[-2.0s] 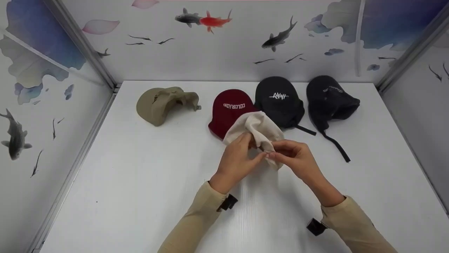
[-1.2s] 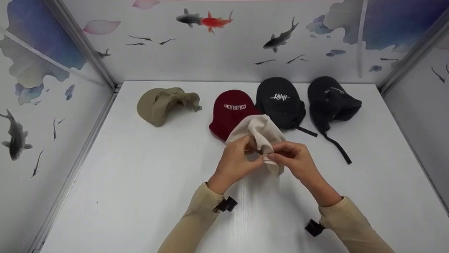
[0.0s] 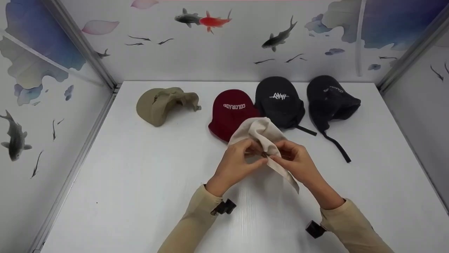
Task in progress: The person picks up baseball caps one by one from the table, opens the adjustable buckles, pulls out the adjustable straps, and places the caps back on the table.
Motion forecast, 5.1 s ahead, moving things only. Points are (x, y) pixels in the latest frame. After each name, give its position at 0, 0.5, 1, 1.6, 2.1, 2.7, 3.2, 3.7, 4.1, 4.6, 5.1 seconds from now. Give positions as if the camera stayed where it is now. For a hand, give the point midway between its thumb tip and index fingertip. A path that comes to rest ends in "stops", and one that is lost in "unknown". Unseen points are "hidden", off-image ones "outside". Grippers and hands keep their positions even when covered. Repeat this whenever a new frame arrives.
cream Colorado baseball cap: (260, 138) (261, 138) (262, 137) (260, 139) (258, 143) (257, 142) (257, 141) (255, 141) (255, 142) stops
left hand: (267, 156) (261, 151) (262, 150) (265, 153) (263, 157) (252, 154) (257, 155) (260, 155) (254, 153) (245, 151) (241, 150)

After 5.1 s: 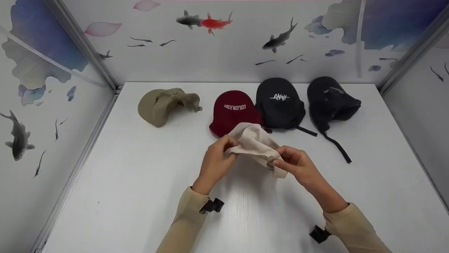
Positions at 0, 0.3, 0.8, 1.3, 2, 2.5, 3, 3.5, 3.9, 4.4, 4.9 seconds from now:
cream Colorado baseball cap: (253, 144) (253, 143) (253, 142) (252, 141) (251, 144) (251, 146) (250, 146) (250, 145) (253, 144) (250, 153) (249, 161)
left hand: (241, 150) (250, 155) (260, 155) (261, 147) (251, 148) (244, 145) (249, 150) (255, 157) (243, 152) (250, 132) (252, 138)

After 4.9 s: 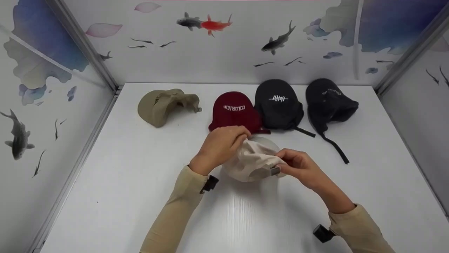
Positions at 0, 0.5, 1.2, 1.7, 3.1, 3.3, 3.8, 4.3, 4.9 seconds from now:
cream Colorado baseball cap: (248, 160) (244, 169) (215, 157) (185, 152) (147, 155) stops
left hand: (251, 138) (247, 149) (212, 140) (179, 133) (169, 136) (170, 136) (173, 135) (174, 136) (182, 136)
right hand: (277, 166) (281, 163) (282, 156) (283, 156) (296, 120) (296, 116) (291, 115) (288, 115) (285, 118)

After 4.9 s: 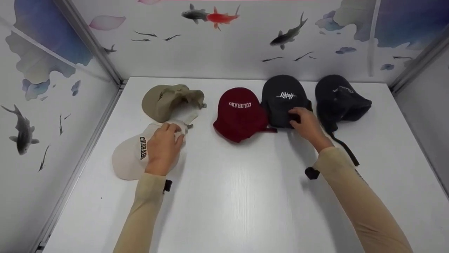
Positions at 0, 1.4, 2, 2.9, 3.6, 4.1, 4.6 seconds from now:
black baseball cap with white logo: (286, 102) (290, 114) (295, 126) (294, 143) (288, 153) (282, 159) (278, 158)
left hand: (186, 134) (207, 139) (216, 141) (237, 149) (265, 160) (270, 167) (266, 163)
right hand: (293, 117) (303, 112) (306, 110) (308, 120) (295, 129) (287, 135) (282, 133)

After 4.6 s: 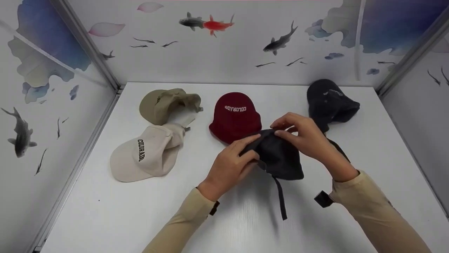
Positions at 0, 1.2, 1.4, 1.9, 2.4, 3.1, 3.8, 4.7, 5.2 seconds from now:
black baseball cap with white logo: (274, 154) (263, 141) (261, 141) (257, 141) (254, 143) (249, 142) stops
left hand: (262, 160) (253, 143) (253, 143) (249, 140) (255, 148) (255, 148) (253, 150) (257, 153) (252, 150)
right hand: (276, 131) (266, 150) (270, 143) (268, 149) (268, 148) (262, 147) stops

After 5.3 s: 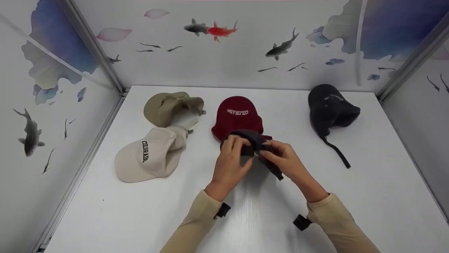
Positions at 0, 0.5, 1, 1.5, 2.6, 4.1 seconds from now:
left hand: (254, 152) (257, 152) (255, 153) (250, 151) (235, 146) (250, 153)

